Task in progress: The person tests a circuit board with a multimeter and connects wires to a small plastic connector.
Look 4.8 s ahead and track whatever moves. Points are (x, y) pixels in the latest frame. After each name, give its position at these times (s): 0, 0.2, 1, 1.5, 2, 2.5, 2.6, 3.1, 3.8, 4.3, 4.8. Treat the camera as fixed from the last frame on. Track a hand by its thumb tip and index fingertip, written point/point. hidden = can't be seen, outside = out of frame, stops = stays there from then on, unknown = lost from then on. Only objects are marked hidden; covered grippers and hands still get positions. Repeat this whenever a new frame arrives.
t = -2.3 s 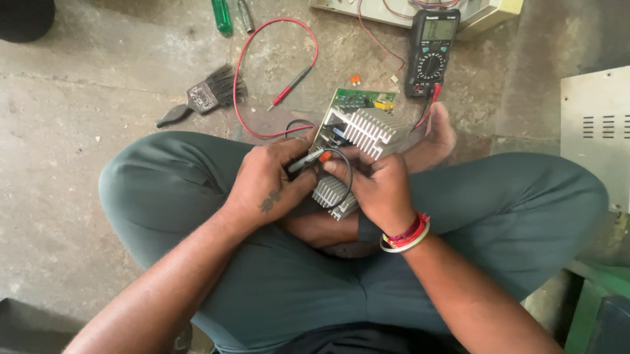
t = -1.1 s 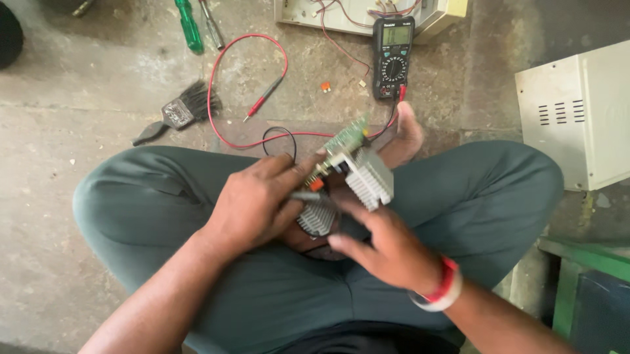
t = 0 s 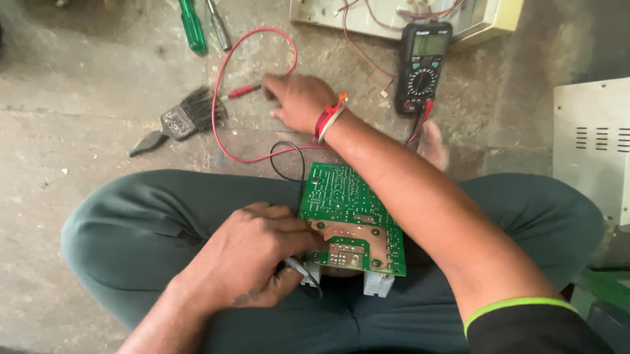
red multimeter probe: (251, 88) (250, 82) (295, 177) (361, 214) (428, 154) (390, 195) (384, 194) (379, 195) stops
black multimeter probe: (292, 264) (297, 257) (145, 295) (111, 212) (306, 200) (302, 204) (305, 206) (308, 207) stops
left hand: (289, 277)/(319, 245) (289, 264)/(319, 240) (149, 316)/(155, 278) (143, 232)/(136, 219) (309, 211)/(319, 186) (318, 227)/(321, 211) (317, 229)/(322, 215) (322, 230)/(326, 222) stops
right hand: (270, 115)/(271, 93) (271, 101)/(258, 66) (294, 174)/(294, 158) (348, 170)/(353, 149) (407, 159)/(395, 155) (371, 216)/(377, 207) (371, 216)/(367, 213) (369, 215)/(366, 215) stops

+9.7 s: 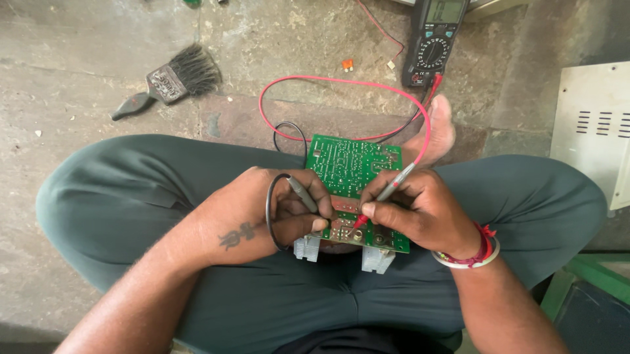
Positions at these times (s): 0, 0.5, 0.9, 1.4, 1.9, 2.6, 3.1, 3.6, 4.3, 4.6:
green circuit board with heat sinks: (354, 191) (351, 191) (349, 191) (350, 190) (351, 189) (365, 165) (383, 146) (421, 179) (431, 193) (430, 195)
red multimeter probe: (384, 194) (377, 216) (375, 215) (372, 218) (374, 229) (479, 166) (566, 103) (547, 126) (566, 118) (570, 120)
black multimeter probe: (308, 202) (296, 200) (301, 241) (306, 247) (314, 242) (284, 178) (238, 160) (271, 169) (277, 172) (277, 171)
left hand: (324, 229)/(323, 219) (295, 218)/(321, 211) (310, 272)/(318, 237) (303, 269)/(312, 233) (309, 254)/(339, 206) (319, 191)/(334, 157) (310, 182)/(322, 148) (320, 184)/(343, 166) (326, 188)/(345, 170) (325, 187)/(346, 169)
right hand: (369, 211)/(368, 211) (357, 267)/(352, 213) (360, 260)/(349, 208) (361, 263)/(349, 210) (367, 258)/(352, 218) (421, 248)/(469, 135) (606, 149)/(570, 101) (615, 148)/(541, 105) (592, 205)/(583, 142) (603, 199)/(592, 146)

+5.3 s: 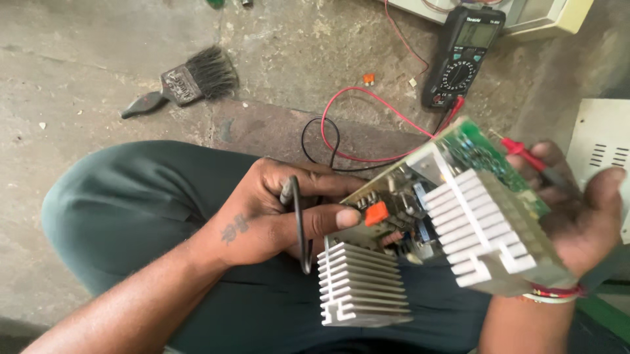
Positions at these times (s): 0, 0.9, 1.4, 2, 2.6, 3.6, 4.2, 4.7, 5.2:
green circuit board with heat sinks: (433, 211) (425, 244) (428, 218) (430, 224) (441, 261) (393, 218) (364, 221) (369, 207) (373, 210)
red multimeter probe: (541, 167) (494, 161) (583, 211) (602, 197) (620, 183) (477, 148) (423, 157) (441, 165) (409, 246)
black multimeter probe: (287, 192) (275, 243) (271, 182) (261, 209) (304, 341) (326, 327) (333, 288) (225, 159) (318, 222)
left hand: (348, 218)/(369, 192) (337, 279)/(348, 248) (333, 213)/(352, 195) (329, 244)/(347, 220) (337, 351)/(349, 332) (329, 300)/(334, 293) (345, 298)/(352, 270) (205, 130)/(253, 134) (331, 251)/(347, 235)
right hand: (615, 183)/(542, 172) (521, 172)/(486, 149) (575, 204)/(528, 189) (572, 182)/(509, 174) outside (484, 140)/(464, 134) (398, 159)/(400, 152) (421, 163)/(414, 146) (395, 249)/(387, 234)

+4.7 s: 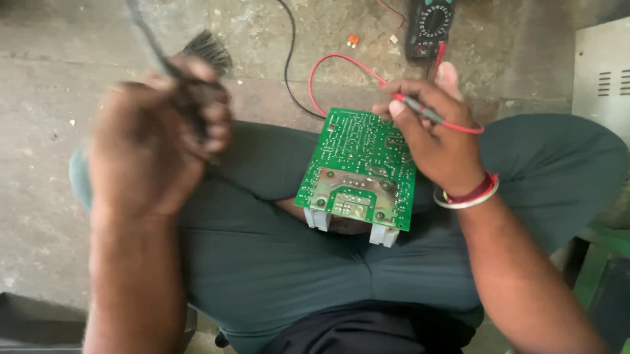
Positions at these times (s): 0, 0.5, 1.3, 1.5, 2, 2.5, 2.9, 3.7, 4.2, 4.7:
red multimeter probe: (415, 105) (397, 191) (400, 211) stops
black multimeter probe: (187, 103) (294, 168) (295, 178) stops
left hand: (162, 75)/(211, 79) (309, 193)/(325, 180) (298, 196)/(316, 180) (298, 197)/(316, 182) (302, 201)/(317, 187) (297, 198)/(314, 186) (299, 201)/(316, 187) (297, 201)/(312, 186) stops
right hand: (395, 106)/(387, 91) (378, 193)/(371, 181) (372, 204)/(372, 197) (374, 203)/(373, 198) (378, 202)/(377, 202) stops

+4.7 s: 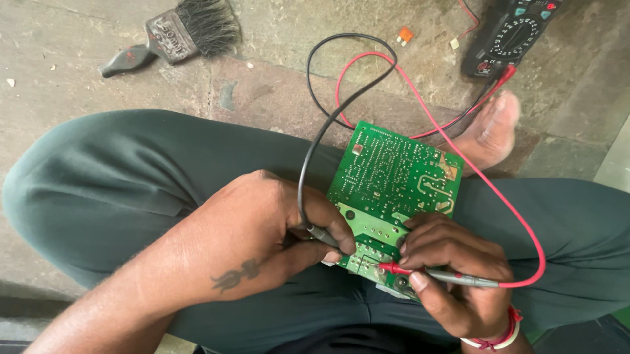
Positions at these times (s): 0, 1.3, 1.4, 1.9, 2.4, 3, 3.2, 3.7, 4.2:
green circuit board with heat sinks: (392, 204) (392, 204) (392, 204) (392, 204) (392, 204) (392, 204) (392, 204) (391, 244) (378, 232)
red multimeter probe: (436, 275) (497, 242) (555, 254) hidden hidden hidden hidden (427, 108) (427, 108)
black multimeter probe: (328, 239) (168, 76) (155, 80) outside (208, 12) (264, 55) (281, 62) (272, 47) (272, 47)
small orange plastic connector: (405, 35) (405, 35) (405, 35) (405, 35) hidden hidden hidden hidden outside
left hand: (326, 262)/(350, 248) (246, 76)/(247, 24) (229, 82)/(177, 3) (263, 60)/outside (279, 77)/(259, 28) (329, 112)/(299, 47) (356, 145)/(335, 74) (408, 352)/(419, 252) (415, 246)/(398, 218)
right hand: (413, 271)/(412, 266) (454, 224)/(456, 195) (500, 221)/(503, 187) (412, 105)/(408, 98) (414, 58)/(403, 40) (408, 38)/(402, 30) (406, 56)/(402, 45) (458, 107)/(452, 90) outside

